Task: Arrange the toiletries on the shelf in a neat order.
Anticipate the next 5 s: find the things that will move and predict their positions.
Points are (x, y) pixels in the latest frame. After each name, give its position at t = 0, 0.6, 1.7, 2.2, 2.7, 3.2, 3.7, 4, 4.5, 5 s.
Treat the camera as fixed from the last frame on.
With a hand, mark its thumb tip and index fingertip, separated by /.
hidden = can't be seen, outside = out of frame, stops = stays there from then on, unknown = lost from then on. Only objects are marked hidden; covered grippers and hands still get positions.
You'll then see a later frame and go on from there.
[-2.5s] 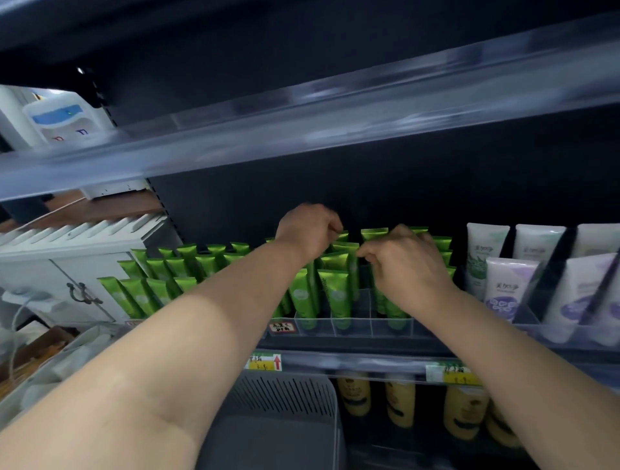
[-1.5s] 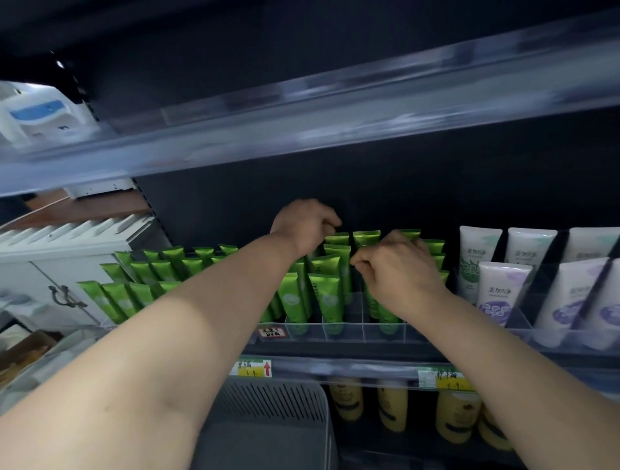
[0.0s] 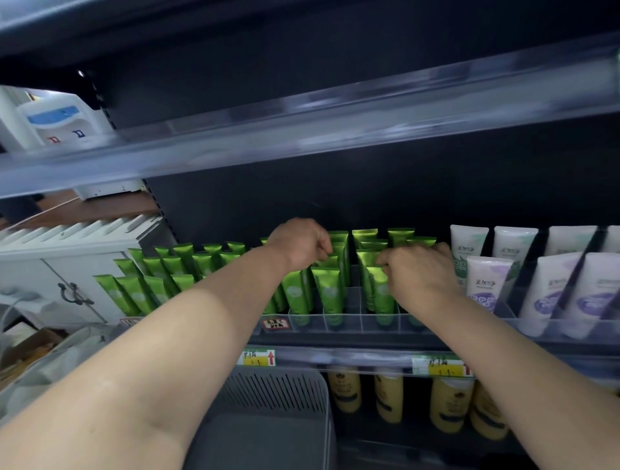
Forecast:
green tube: (382, 293) (368, 292) stops
green tube: (435, 277) (435, 277) (435, 277) (435, 277) (428, 291) (413, 294) (414, 304) stops
left hand: (325, 255)/(330, 251) (323, 256)/(329, 251) (356, 235)/(364, 238) (358, 225)/(365, 220) (375, 254)/(374, 249) (373, 250)/(371, 244) (425, 232)/(425, 228) (416, 233)/(422, 233) (404, 232)/(408, 229) (373, 223)/(387, 223)
right hand: (392, 275)/(377, 263) (374, 267)/(362, 258) (405, 265)/(395, 246) (402, 265)/(393, 247) (413, 266)/(398, 248) (409, 263)/(390, 252) (460, 257)/(438, 248) (449, 249)/(435, 243) (437, 249)/(424, 248) (434, 247)/(415, 244)

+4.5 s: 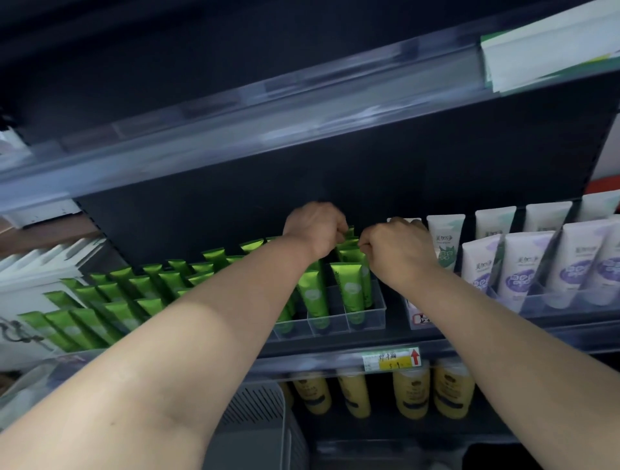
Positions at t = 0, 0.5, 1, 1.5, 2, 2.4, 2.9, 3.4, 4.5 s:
white and purple tube: (416, 306) (416, 306) (416, 306) (416, 306) (416, 306) (416, 306) (422, 282) (428, 281) (424, 294)
white and purple tube: (479, 264) (479, 264) (479, 264) (479, 264) (479, 264) (479, 264) (475, 279) (462, 283) (462, 291)
white tube with green label: (405, 231) (405, 231) (405, 231) (405, 231) (405, 231) (405, 231) (405, 231) (405, 231) (416, 238)
left hand: (341, 231)/(346, 227) (306, 226)/(322, 224) (291, 301)/(301, 291) (276, 405)/(281, 374) (402, 330)/(397, 311) (427, 240)/(427, 229) (424, 249)/(415, 256) (439, 241)/(424, 254) (418, 214)/(416, 214)
right hand: (372, 245)/(361, 245) (368, 243)/(351, 242) (347, 299)/(327, 297) (331, 378)/(314, 371) (454, 326)/(422, 317) (505, 264)/(476, 249) (488, 234)/(470, 233) (468, 237)/(454, 237) (455, 214)/(443, 206)

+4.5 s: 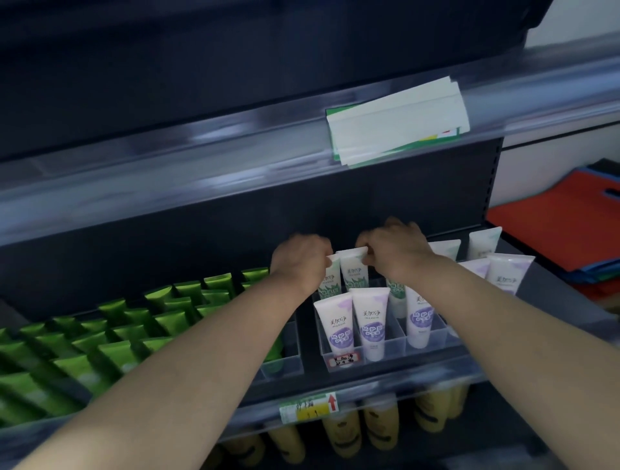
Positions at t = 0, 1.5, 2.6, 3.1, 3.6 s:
white tube with green label: (329, 277) (326, 263) stops
white tube with green label: (354, 269) hidden hidden (355, 254) (355, 254)
white tube with green label: (396, 294) (423, 267) (406, 259) (400, 251) (393, 242)
white tube with green label: (482, 242) (482, 242) (482, 242) (482, 242) (482, 261)
white and purple tube: (507, 274) (507, 274) (507, 274) (514, 292) (520, 286)
left hand: (328, 254)/(329, 252) (424, 249)/(417, 256) (389, 244)/(397, 238) (468, 226)/(468, 221) (472, 232)/(466, 229)
right hand: (364, 252)/(354, 243) (471, 245)/(453, 242) (456, 226)/(435, 210) (507, 256)/(493, 246) (515, 249)/(494, 243)

